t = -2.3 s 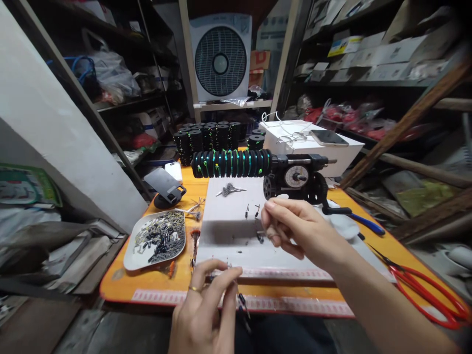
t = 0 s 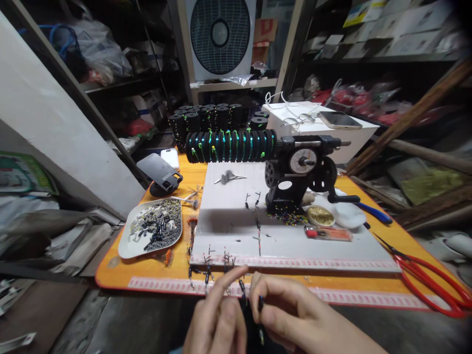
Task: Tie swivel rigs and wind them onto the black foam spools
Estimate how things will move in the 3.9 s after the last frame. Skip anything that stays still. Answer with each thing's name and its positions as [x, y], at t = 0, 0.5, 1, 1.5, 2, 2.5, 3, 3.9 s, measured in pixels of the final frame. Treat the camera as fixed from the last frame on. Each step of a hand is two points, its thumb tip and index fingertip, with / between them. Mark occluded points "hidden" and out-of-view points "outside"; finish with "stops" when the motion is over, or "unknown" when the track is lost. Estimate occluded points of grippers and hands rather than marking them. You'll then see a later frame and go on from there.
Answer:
black swivel rig: [260, 303] [254, 240] [254, 238] [254, 267] [251, 274] [255, 281] [259, 285] hidden
right hand: [255, 309]/[257, 318] [276, 256]/[275, 260] [256, 187]/[273, 219] [257, 187]/[274, 217] [257, 190]/[272, 220] [260, 190]/[274, 220] [262, 188]/[278, 219] [269, 201]/[260, 226]

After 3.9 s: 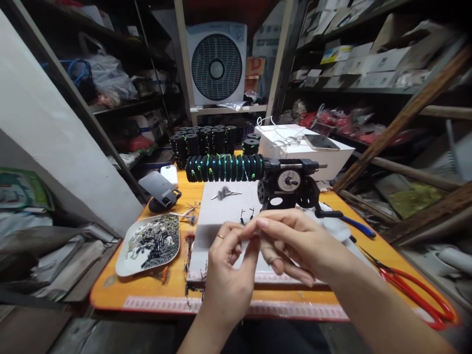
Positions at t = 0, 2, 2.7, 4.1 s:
black swivel rig: [251, 214] [251, 226] [270, 255] [266, 252]
left hand: [256, 237]/[262, 236] [244, 279]/[241, 256] [266, 284]/[287, 318] unknown
right hand: [256, 219]/[250, 241] [252, 202]/[252, 222] [265, 215]/[280, 244] [264, 219]/[253, 237]

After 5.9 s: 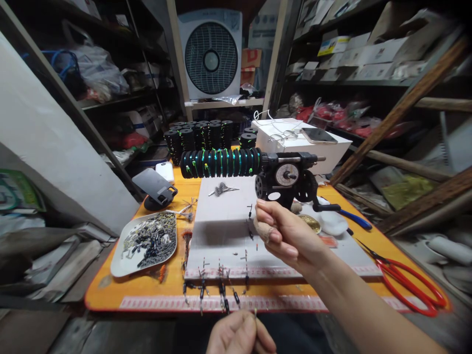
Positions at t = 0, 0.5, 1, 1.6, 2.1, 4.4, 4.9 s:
black swivel rig: [255, 313] [258, 317] [250, 299] [259, 248] [261, 303] [271, 346] outside
right hand: [256, 200]/[271, 222] [260, 198]/[274, 221] [255, 208]/[251, 223] [259, 206]/[263, 234] [255, 206]/[264, 231] [271, 220]/[286, 249] [270, 221]/[285, 249]

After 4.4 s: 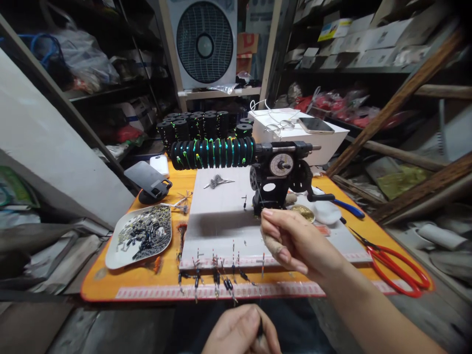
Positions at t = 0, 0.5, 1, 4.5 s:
black swivel rig: [260, 329] [258, 342] hidden hidden
right hand: [263, 210]/[277, 238] [262, 211]/[276, 238] [262, 213]/[254, 231] [264, 325]/[267, 336]

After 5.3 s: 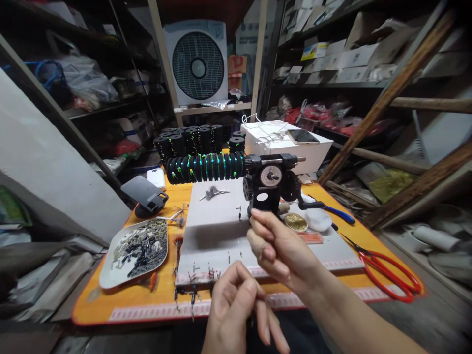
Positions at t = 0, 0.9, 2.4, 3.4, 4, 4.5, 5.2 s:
black swivel rig: [240, 212] [240, 212] [256, 233] [260, 280] [266, 338] [261, 251] [256, 245]
left hand: [251, 276]/[260, 299] [236, 281]/[256, 288] [252, 271]/[249, 243] [252, 267]/[268, 300] unknown
right hand: [252, 211]/[269, 240] [252, 210]/[270, 238] [257, 216]/[259, 243] [266, 230]/[250, 236] [256, 226]/[263, 253] [256, 229]/[247, 250] [257, 206]/[238, 219]

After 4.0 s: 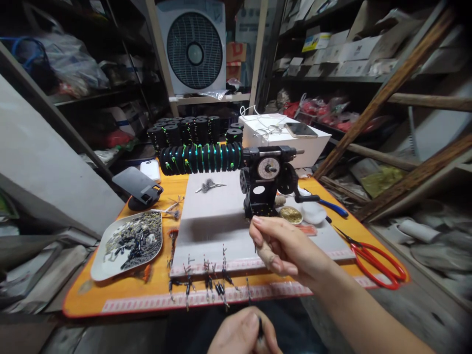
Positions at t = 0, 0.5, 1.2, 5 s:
black swivel rig: [260, 326] [256, 242] [252, 236] [242, 326]
right hand: [252, 217]/[258, 244] [253, 220]/[243, 242] [254, 197]/[234, 210] [244, 317]/[238, 316]

